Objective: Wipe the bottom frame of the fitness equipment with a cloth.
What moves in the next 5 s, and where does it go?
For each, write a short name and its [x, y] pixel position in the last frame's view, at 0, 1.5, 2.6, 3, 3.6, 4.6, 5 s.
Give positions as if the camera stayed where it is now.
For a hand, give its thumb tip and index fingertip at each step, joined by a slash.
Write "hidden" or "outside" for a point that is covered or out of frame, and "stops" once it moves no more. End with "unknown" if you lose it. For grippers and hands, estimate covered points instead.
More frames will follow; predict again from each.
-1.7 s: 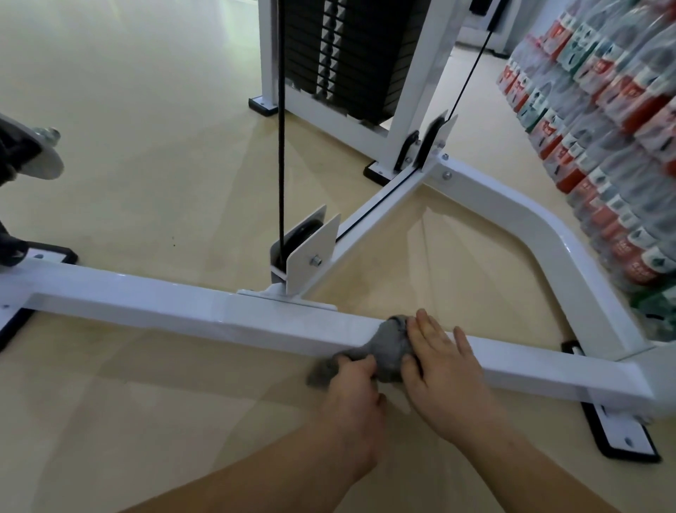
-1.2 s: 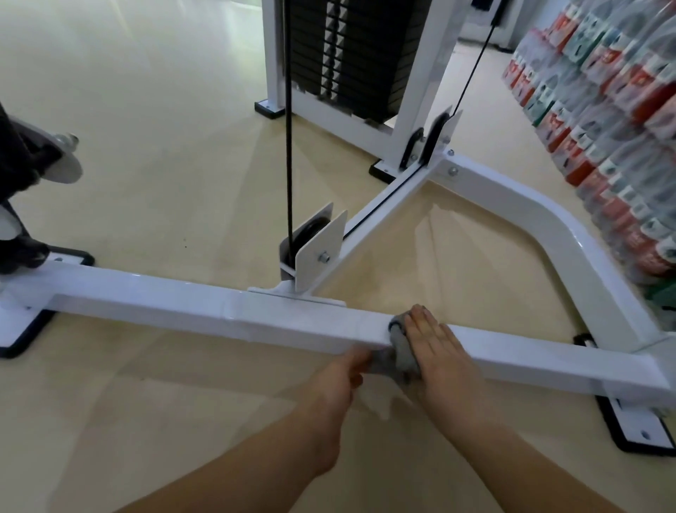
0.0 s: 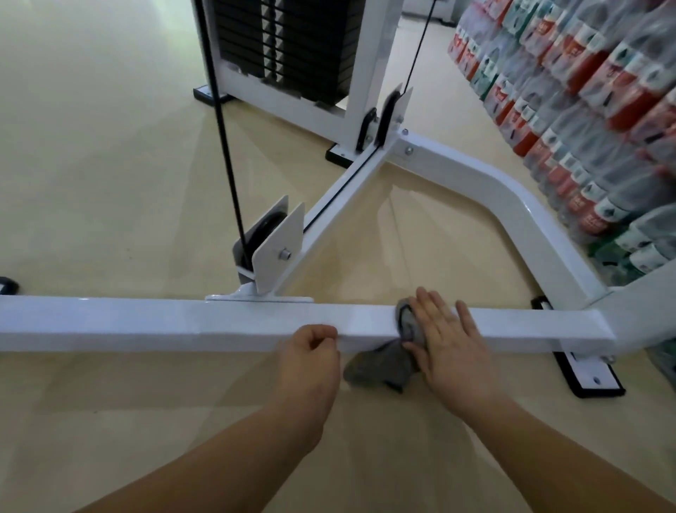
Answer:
gray cloth: [393, 353] [334, 333] outside outside outside outside outside
left hand: [327, 345]/[340, 334] [224, 363]/[238, 358] outside outside outside outside outside
right hand: [409, 339]/[415, 304] [319, 318]/[354, 348] outside outside outside outside outside

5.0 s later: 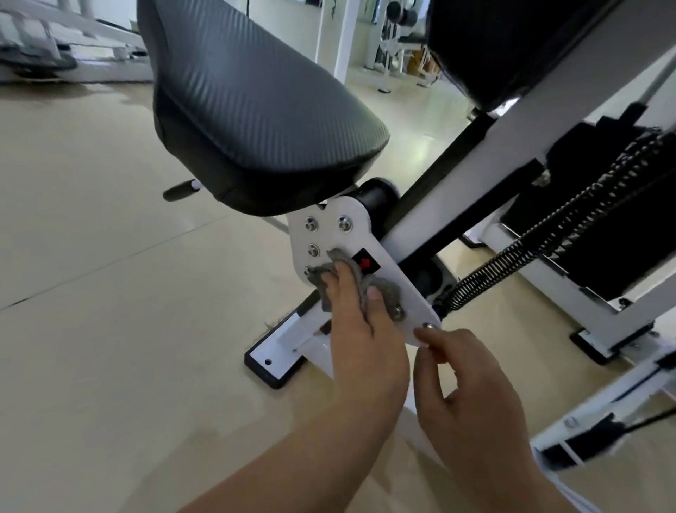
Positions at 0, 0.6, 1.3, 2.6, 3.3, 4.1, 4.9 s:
gray cloth: [357, 281] [409, 330] [309, 253] [345, 215] [390, 282] [425, 231] [563, 118]
left hand: [366, 287]/[340, 251] [431, 364]/[443, 312] [316, 261]/[284, 225] [394, 253]/[357, 199] [411, 322]/[386, 268] [470, 246]/[440, 196] [597, 186]/[602, 91]
right hand: [430, 353]/[416, 331] [450, 323]/[432, 302] [377, 273]/[379, 214] [428, 243]/[427, 179] [444, 252]/[435, 189] [572, 205]/[553, 142] outside

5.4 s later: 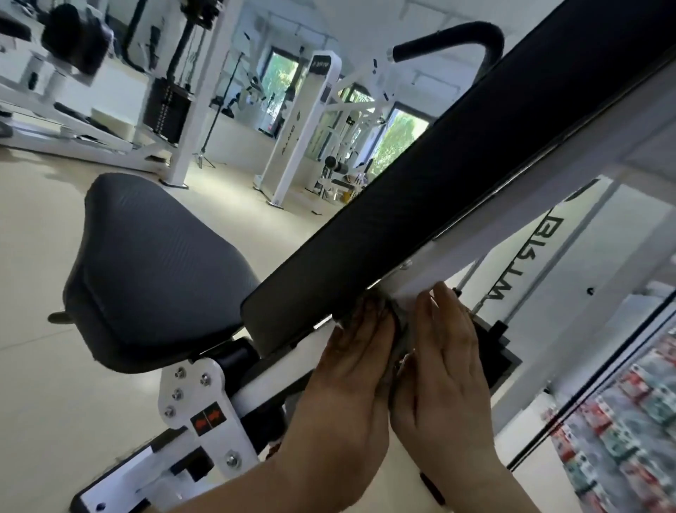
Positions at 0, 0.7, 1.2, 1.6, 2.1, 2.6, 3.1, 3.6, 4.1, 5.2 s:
gray cloth: [375, 312] [456, 257] [393, 316] [396, 339] [397, 385] outside [178, 433] [117, 455] [106, 498] outside
left hand: [389, 366]/[386, 308] [469, 332]/[482, 266] [390, 377]/[397, 321] [391, 404]/[413, 352] [398, 414]/[415, 363] [231, 481]/[241, 450] [175, 439]/[167, 411] [119, 467]/[123, 436] outside/[134, 502] outside
right hand: [415, 353]/[429, 298] [516, 298]/[491, 264] [496, 330]/[475, 305] [484, 343]/[463, 327] [449, 379]/[433, 387] [239, 488]/[216, 490] [189, 463]/[174, 450] [148, 485]/[130, 480] [159, 508]/[149, 501] outside

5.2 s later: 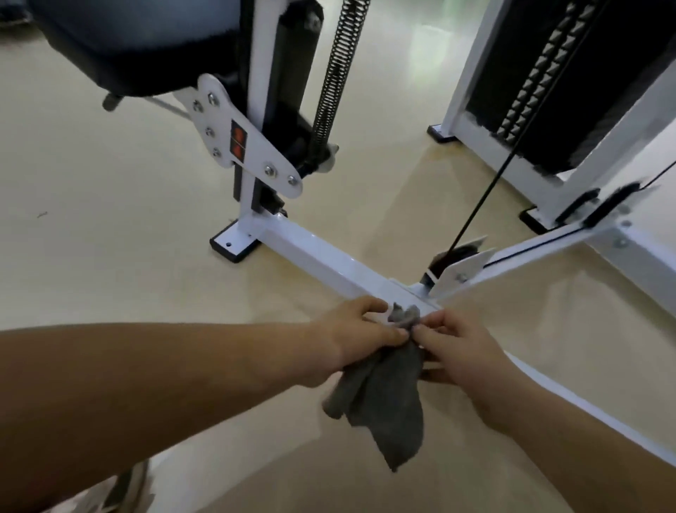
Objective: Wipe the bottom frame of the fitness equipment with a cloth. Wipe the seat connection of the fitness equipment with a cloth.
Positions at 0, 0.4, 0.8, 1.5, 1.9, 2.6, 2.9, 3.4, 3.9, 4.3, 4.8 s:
gray cloth: [388, 386] [296, 442] outside hidden hidden hidden hidden hidden outside outside outside
left hand: [410, 337]/[396, 310] [319, 386]/[310, 383] outside unknown
right hand: [411, 330]/[411, 336] [314, 351]/[307, 365] outside outside unknown

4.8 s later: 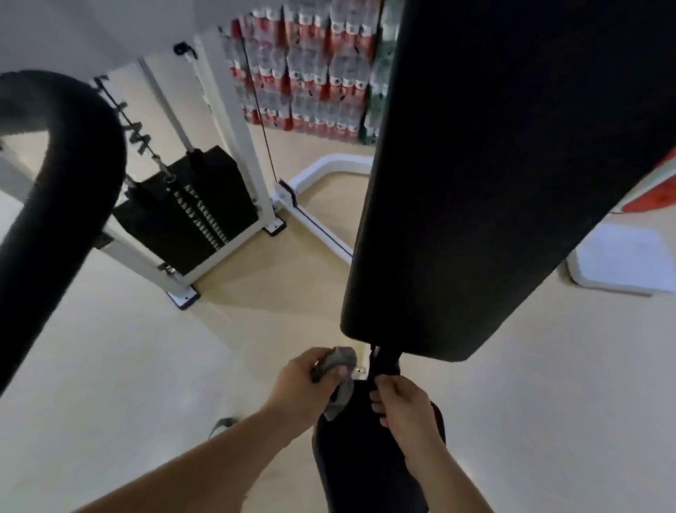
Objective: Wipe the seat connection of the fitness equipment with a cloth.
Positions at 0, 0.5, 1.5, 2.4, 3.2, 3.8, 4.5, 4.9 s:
gray cloth: [337, 379] [328, 360] [360, 353] [362, 333] [361, 360] [354, 351] [362, 326] [359, 343]
left hand: [341, 367]/[342, 358] [321, 365]/[333, 362] [362, 359]/[370, 358] [360, 335]/[365, 342] [359, 362]/[368, 362] [363, 353]/[362, 359] [365, 338]/[369, 323] [361, 337]/[358, 348]
right hand: [381, 377]/[372, 384] [374, 370]/[386, 357] [372, 349]/[383, 363] [371, 354]/[394, 338] [355, 369]/[366, 358] [354, 368]/[363, 355] [353, 367]/[362, 354] [360, 364]/[380, 350]

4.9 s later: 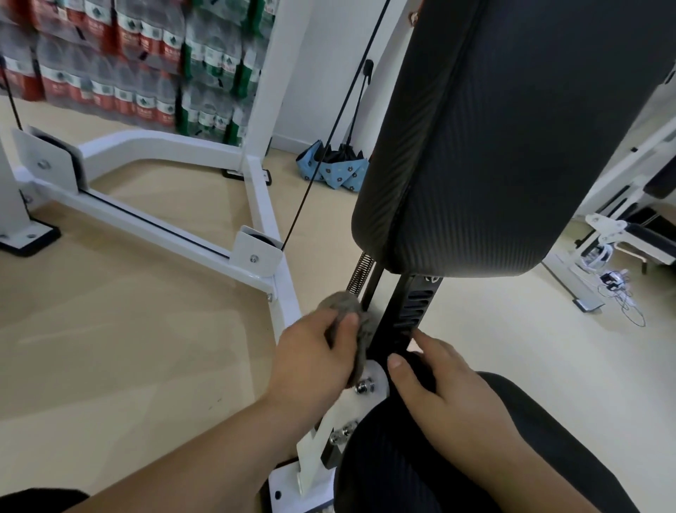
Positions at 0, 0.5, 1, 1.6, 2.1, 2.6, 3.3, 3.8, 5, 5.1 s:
gray cloth: [348, 328] [397, 316] [404, 305] [386, 324] [375, 342] [340, 393] [208, 403] [216, 441] [297, 501] [302, 499]
left hand: [348, 314]/[347, 340] [391, 317]/[384, 271] [389, 303]/[398, 276] [384, 326]/[385, 290] [365, 338]/[373, 309] [331, 385]/[345, 383] [218, 363]/[233, 362] [210, 438]/[218, 429] [236, 497]/[245, 461] [234, 497]/[244, 457]
right hand: [392, 353]/[402, 315] [410, 349]/[400, 321] [416, 348]/[414, 299] [420, 334]/[412, 296] [407, 356]/[411, 309] [394, 362]/[390, 354] [223, 403]/[222, 360] [217, 435]/[220, 418] outside/[302, 490] outside/[310, 489]

